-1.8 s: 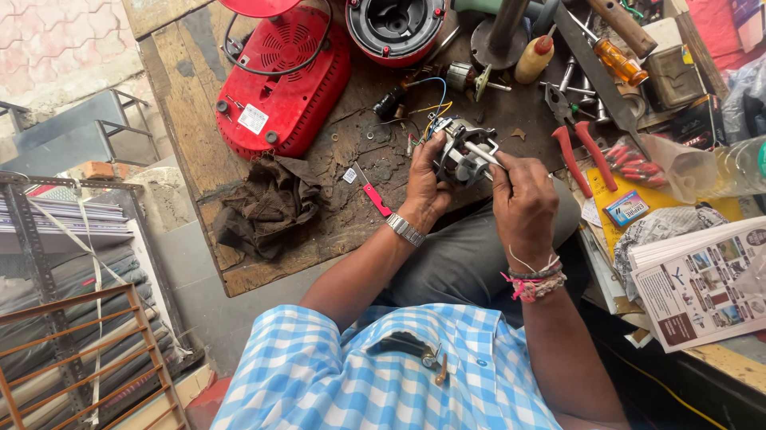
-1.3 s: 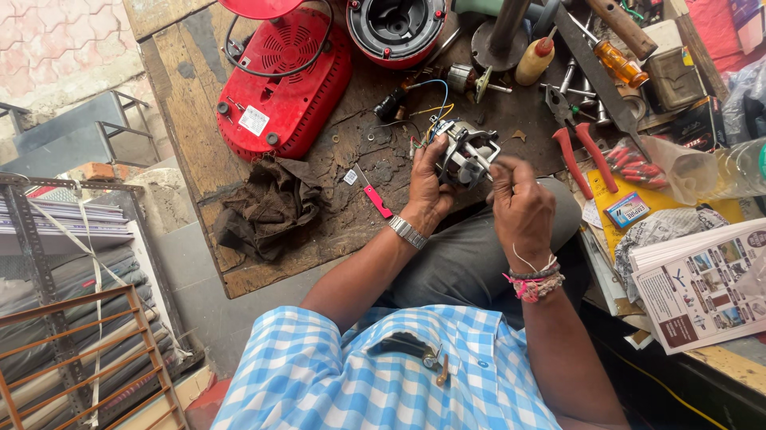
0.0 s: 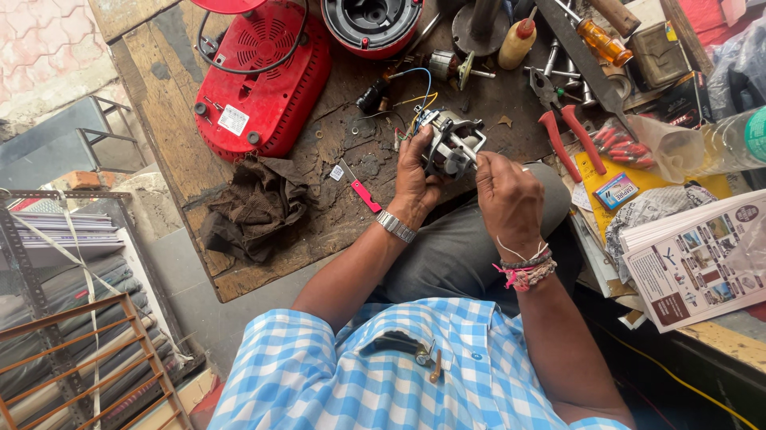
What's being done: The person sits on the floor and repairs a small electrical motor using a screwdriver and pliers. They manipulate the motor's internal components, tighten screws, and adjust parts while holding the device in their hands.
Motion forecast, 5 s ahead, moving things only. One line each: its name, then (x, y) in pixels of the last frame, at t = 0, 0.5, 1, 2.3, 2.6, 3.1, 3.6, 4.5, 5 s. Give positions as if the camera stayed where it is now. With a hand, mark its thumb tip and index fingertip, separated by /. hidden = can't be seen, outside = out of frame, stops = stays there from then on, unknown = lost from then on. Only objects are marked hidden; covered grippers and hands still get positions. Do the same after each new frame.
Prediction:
silver tubular socket wrench: (468, 150) hidden hidden (475, 155) (484, 160) (480, 161) (473, 156) (475, 161) (473, 166)
right hand: (476, 159)/(482, 156) (437, 172)/(453, 114) (434, 139)/(453, 119) (476, 166)/(485, 152) (477, 164)/(489, 147) (472, 166)/(487, 157) (480, 161)/(485, 175) (475, 170)/(485, 159) (476, 163)/(475, 171)

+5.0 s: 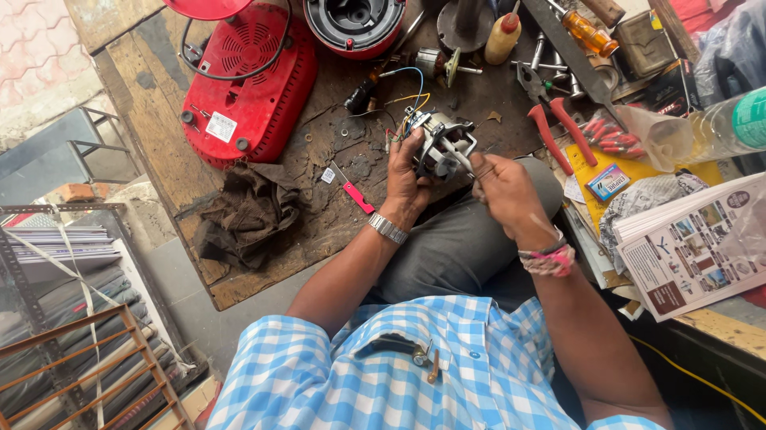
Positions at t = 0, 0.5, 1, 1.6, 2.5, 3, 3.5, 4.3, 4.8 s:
right hand: (468, 159)/(468, 167) (466, 154)/(466, 174) (469, 151)/(474, 165) (463, 157)/(475, 176) (460, 162)/(482, 165) (465, 152)/(466, 173) (467, 149)/(466, 172) (465, 161)/(479, 165) (463, 157)/(483, 157)

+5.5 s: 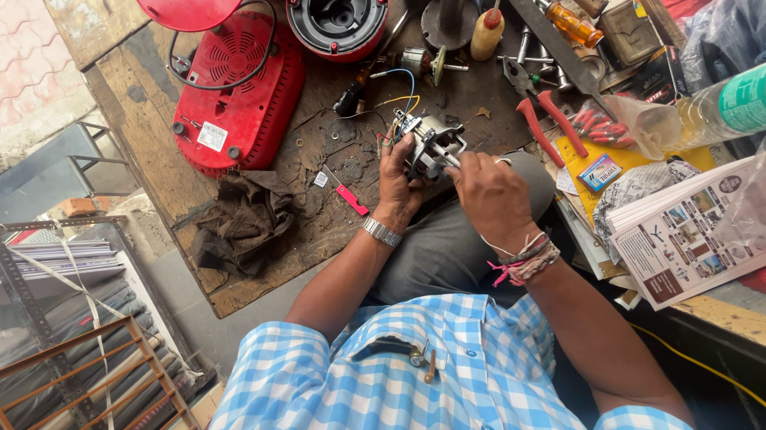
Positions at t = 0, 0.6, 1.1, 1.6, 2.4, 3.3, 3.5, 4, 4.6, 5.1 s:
small electric motor with wires: (432, 146) (433, 148) (432, 147) (433, 147) (431, 148) (429, 150) (431, 148) (432, 149) (405, 153) (410, 131)
silver tubular socket wrench: (450, 159) (447, 158) (451, 161) (452, 161) (447, 159) (444, 160) (446, 160) (448, 158) (481, 132) (464, 115)
left hand: (409, 137)/(403, 120) (408, 139)/(403, 121) (408, 138)/(403, 120) (409, 137)/(402, 120) (409, 138)/(402, 120) (406, 139)/(401, 121) (407, 139)/(402, 120) (408, 138)/(403, 119) (394, 138)/(372, 126) (383, 147)/(374, 128)
right hand: (446, 173)/(466, 167) (442, 171)/(463, 171) (444, 171)/(468, 167) (442, 172)/(467, 163) (445, 171)/(463, 174) (444, 168)/(459, 175) (442, 171)/(461, 172) (453, 157)/(451, 182) (480, 137)/(497, 141) (477, 137)/(470, 114)

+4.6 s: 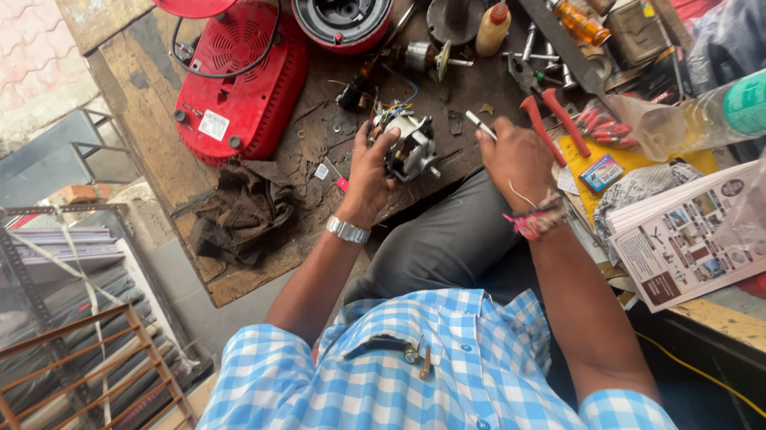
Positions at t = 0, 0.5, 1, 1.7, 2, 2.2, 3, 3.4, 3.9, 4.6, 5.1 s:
small electric motor with wires: (405, 146) (409, 125) (399, 133) stops
silver tubular socket wrench: (481, 125) (462, 109) (458, 120) stops
dirty brown rag: (244, 213) (244, 213) (244, 213) (244, 213) (233, 210) (198, 195) (207, 160) (219, 204) stops
left hand: (394, 130)/(371, 119) (383, 139)/(374, 121) (359, 148)/(340, 126) (280, 185)/(227, 165) (245, 221)/(226, 209) (205, 201)/(192, 187) (202, 180)/(191, 175) (294, 186)/(263, 149) (339, 199)/(309, 171) (346, 206)/(312, 183) (343, 213)/(312, 193)
right hand: (480, 131)/(497, 135) (477, 129)/(470, 106) outside (403, 299)/(381, 288) (351, 269)/(319, 248) (343, 252)/(325, 221) (347, 250)/(326, 224) (388, 379)/(346, 324) (518, 234)/(527, 217) (542, 249)/(555, 233) (536, 240)/(557, 222)

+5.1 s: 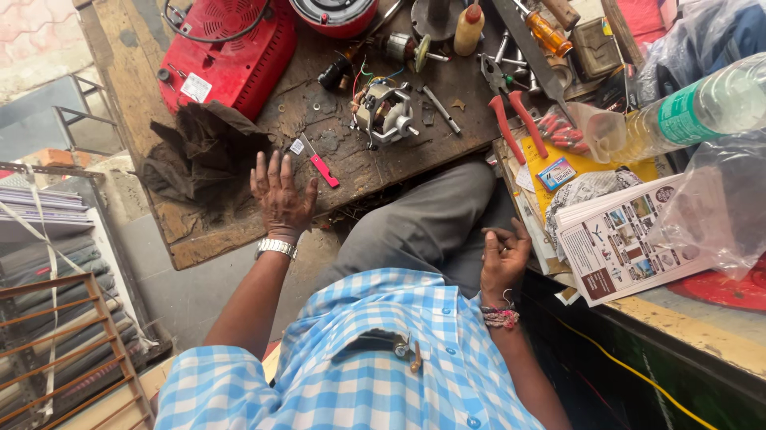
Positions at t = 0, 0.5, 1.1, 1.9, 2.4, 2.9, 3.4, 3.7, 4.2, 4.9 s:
black and amber handled screwdriver: (339, 69) (339, 69) (333, 55) (324, 84) stops
small thin bolt: hidden hidden hidden (331, 50) (355, 104) (382, 164) (379, 147) (378, 149) hidden hidden
left hand: (314, 181)/(286, 156) (309, 188)/(285, 163) (327, 57)/(322, 48) (325, 56)/(313, 53) (355, 167)/(351, 160) (351, 173)/(356, 154) (339, 192)/(337, 178) (339, 193)/(338, 176) (337, 193)/(339, 174) (372, 162)/(382, 91)
right hand: (492, 234)/(513, 220) (480, 220)/(503, 208) (477, 212)/(491, 201) (471, 207)/(481, 197) (372, 187)/(381, 152) (391, 170)/(396, 166) (385, 155)/(391, 152) (382, 155)/(390, 152) (381, 161)/(381, 150) (442, 131)/(453, 122)

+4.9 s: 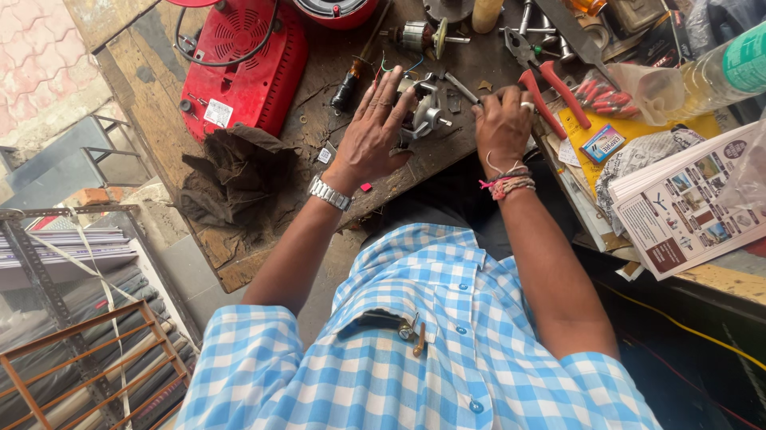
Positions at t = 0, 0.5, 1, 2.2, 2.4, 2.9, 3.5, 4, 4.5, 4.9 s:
silver tubular socket wrench: (466, 92) (462, 158) (441, 145) (441, 151) (441, 149) (444, 144) (441, 146) (442, 149) (447, 146) (434, 147)
left hand: (408, 159)/(409, 86) (411, 156)/(414, 80) (415, 154)/(409, 79) (433, 145)/(409, 84) (429, 139)/(410, 82) (430, 140)/(408, 81) (409, 157)/(415, 80) (398, 155)/(421, 93) stops
right hand: (474, 111)/(485, 99) (478, 163)/(482, 153) (454, 151)/(456, 141) (436, 141)/(447, 152) (435, 144)/(442, 148) (436, 143)/(447, 138) (443, 139)/(448, 146) (443, 144)/(453, 152) stops

